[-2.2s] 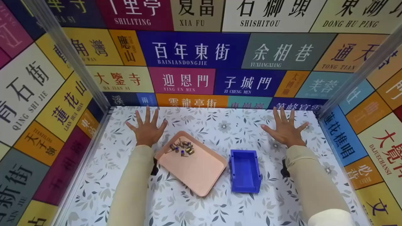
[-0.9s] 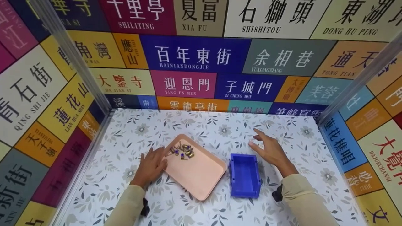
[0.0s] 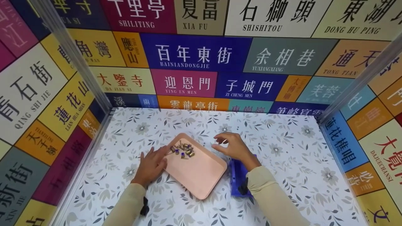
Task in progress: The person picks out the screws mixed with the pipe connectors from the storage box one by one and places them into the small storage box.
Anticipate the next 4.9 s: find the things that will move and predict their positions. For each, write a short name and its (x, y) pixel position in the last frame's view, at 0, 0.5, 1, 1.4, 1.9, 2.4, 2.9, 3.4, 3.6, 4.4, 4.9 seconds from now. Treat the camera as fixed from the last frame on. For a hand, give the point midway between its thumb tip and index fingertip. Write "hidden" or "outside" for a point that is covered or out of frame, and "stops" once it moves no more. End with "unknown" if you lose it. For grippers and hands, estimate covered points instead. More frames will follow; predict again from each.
right hand: (217, 140) (203, 144) (196, 145) (192, 147) (188, 151) (186, 153) (186, 156) (187, 156) (187, 155) (189, 153) (187, 150)

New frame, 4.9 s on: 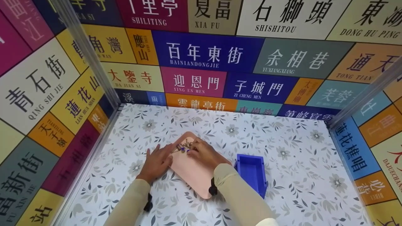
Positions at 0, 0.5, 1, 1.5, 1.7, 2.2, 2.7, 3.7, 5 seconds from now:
small metal screw: hidden (196, 146) (211, 143) (233, 143) (239, 146) (245, 156) (248, 160) (250, 161) hidden
right hand: (193, 149) (199, 145) (216, 140) (239, 142) (245, 146) (251, 153) (254, 158) (255, 159) (241, 155)

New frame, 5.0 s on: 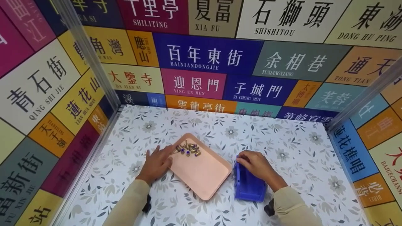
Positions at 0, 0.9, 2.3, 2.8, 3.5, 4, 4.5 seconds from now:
right hand: (241, 156) (210, 145) (182, 143) (178, 146) (179, 146) (182, 141) (182, 144)

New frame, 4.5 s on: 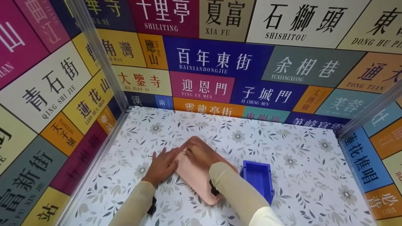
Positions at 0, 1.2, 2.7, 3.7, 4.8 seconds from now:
small metal screw: (185, 151) hidden (245, 156) (255, 166) (261, 167)
right hand: (189, 147) (202, 139) (252, 155) (262, 165) (266, 165)

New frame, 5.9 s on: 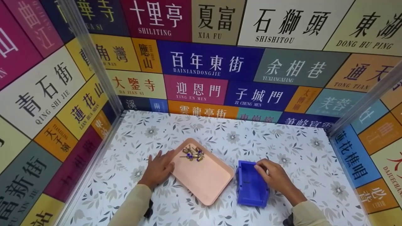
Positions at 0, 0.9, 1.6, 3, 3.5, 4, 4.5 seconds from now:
right hand: (260, 164) (243, 159) (218, 149) (187, 147) (186, 149) (187, 152) (187, 152)

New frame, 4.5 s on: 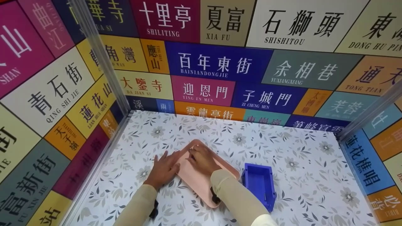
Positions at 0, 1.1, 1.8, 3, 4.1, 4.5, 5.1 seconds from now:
small metal screw: (188, 158) hidden (194, 149) (234, 152) (251, 171) (254, 172) (255, 172)
right hand: (193, 153) (193, 151) (202, 148) (237, 147) (257, 167) (260, 170) (261, 171)

